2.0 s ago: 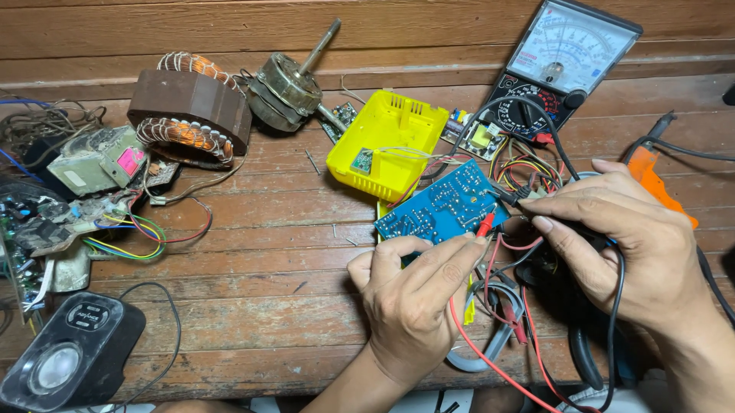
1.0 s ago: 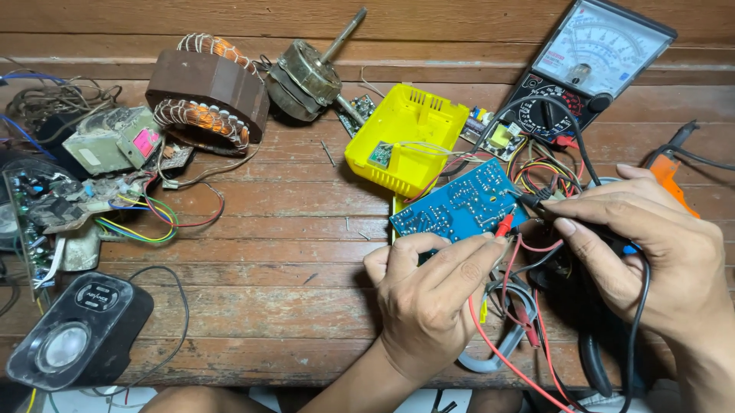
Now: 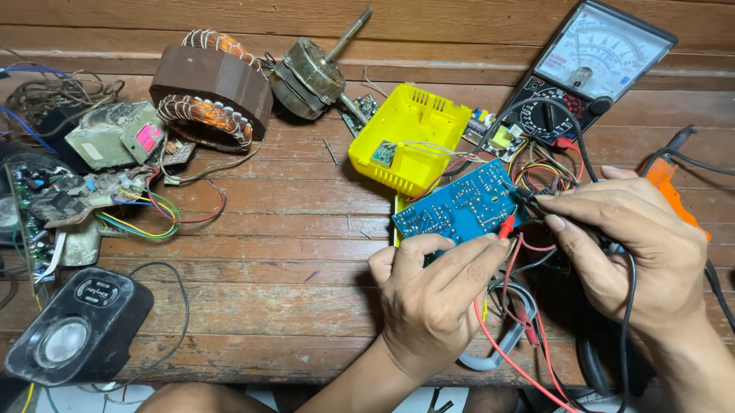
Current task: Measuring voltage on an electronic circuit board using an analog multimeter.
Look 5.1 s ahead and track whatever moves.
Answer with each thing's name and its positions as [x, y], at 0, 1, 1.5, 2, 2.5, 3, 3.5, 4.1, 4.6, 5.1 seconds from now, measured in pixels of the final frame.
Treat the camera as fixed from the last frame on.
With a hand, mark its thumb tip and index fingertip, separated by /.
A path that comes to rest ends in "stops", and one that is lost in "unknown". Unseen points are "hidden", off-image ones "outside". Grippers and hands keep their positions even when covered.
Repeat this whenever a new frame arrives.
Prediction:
red multimeter probe: [505, 229] [506, 234] [456, 255] [472, 285] [487, 235] [500, 226] [506, 234] [509, 241] [509, 245] [436, 216]
left hand: [480, 266]/[505, 243] [492, 284]/[507, 248] [424, 290]/[451, 271] [444, 296]/[459, 295] [470, 271]/[485, 254] [479, 260]/[501, 240] [481, 274]/[505, 252] [491, 280]/[505, 258] [485, 286]/[498, 266] [419, 248]/[417, 243]
right hand: [553, 217]/[547, 208] [552, 220]/[542, 206] [561, 217]/[556, 203] [553, 210]/[549, 199] [555, 204]/[552, 193] [558, 208]/[553, 196] [556, 208]/[547, 194] [561, 209]/[551, 198] [560, 216]/[548, 207] [557, 229]/[547, 221]

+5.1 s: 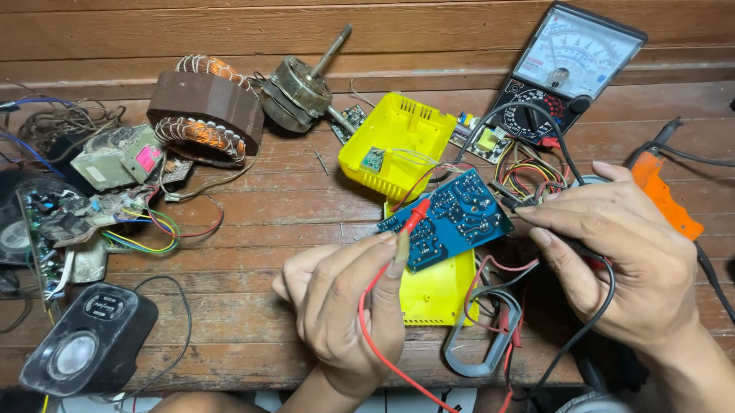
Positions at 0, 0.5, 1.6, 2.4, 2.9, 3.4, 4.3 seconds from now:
red multimeter probe: [412, 220] [422, 220] [472, 234] [475, 234] [479, 232] [478, 226] [475, 225]
left hand: [397, 252]/[395, 248] [404, 245]/[410, 241] [459, 270]/[471, 252] [460, 274]/[473, 252] [468, 275]/[476, 250] [457, 267]/[476, 242] [458, 263]/[476, 242]
right hand: [536, 228]/[526, 220] [536, 219]/[527, 206] [547, 210]/[537, 205] [543, 212]/[532, 205] stops

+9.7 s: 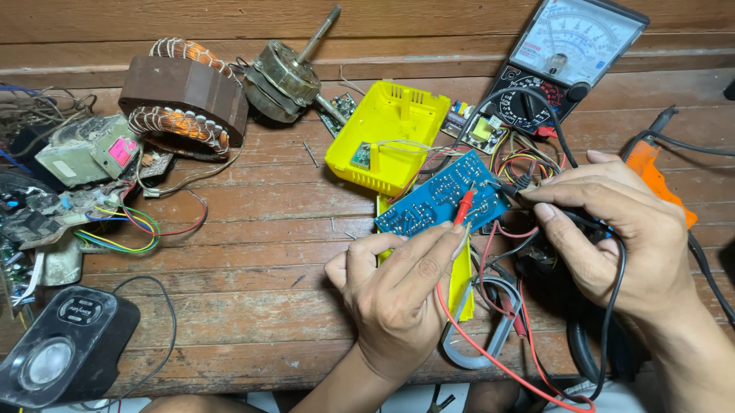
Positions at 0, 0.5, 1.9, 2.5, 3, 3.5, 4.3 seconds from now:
red multimeter probe: [463, 210] [464, 211] [464, 212] [470, 219] [470, 219] [477, 221] [485, 221]
left hand: [451, 252]/[462, 229] [453, 251]/[463, 230] [457, 255]/[462, 230] [453, 262]/[468, 234] [459, 261]/[467, 236] [462, 264]/[476, 239] [452, 260]/[482, 242]
right hand: [540, 207]/[530, 200] [542, 209]/[531, 201] [534, 214]/[529, 202] [541, 209]/[538, 198] stops

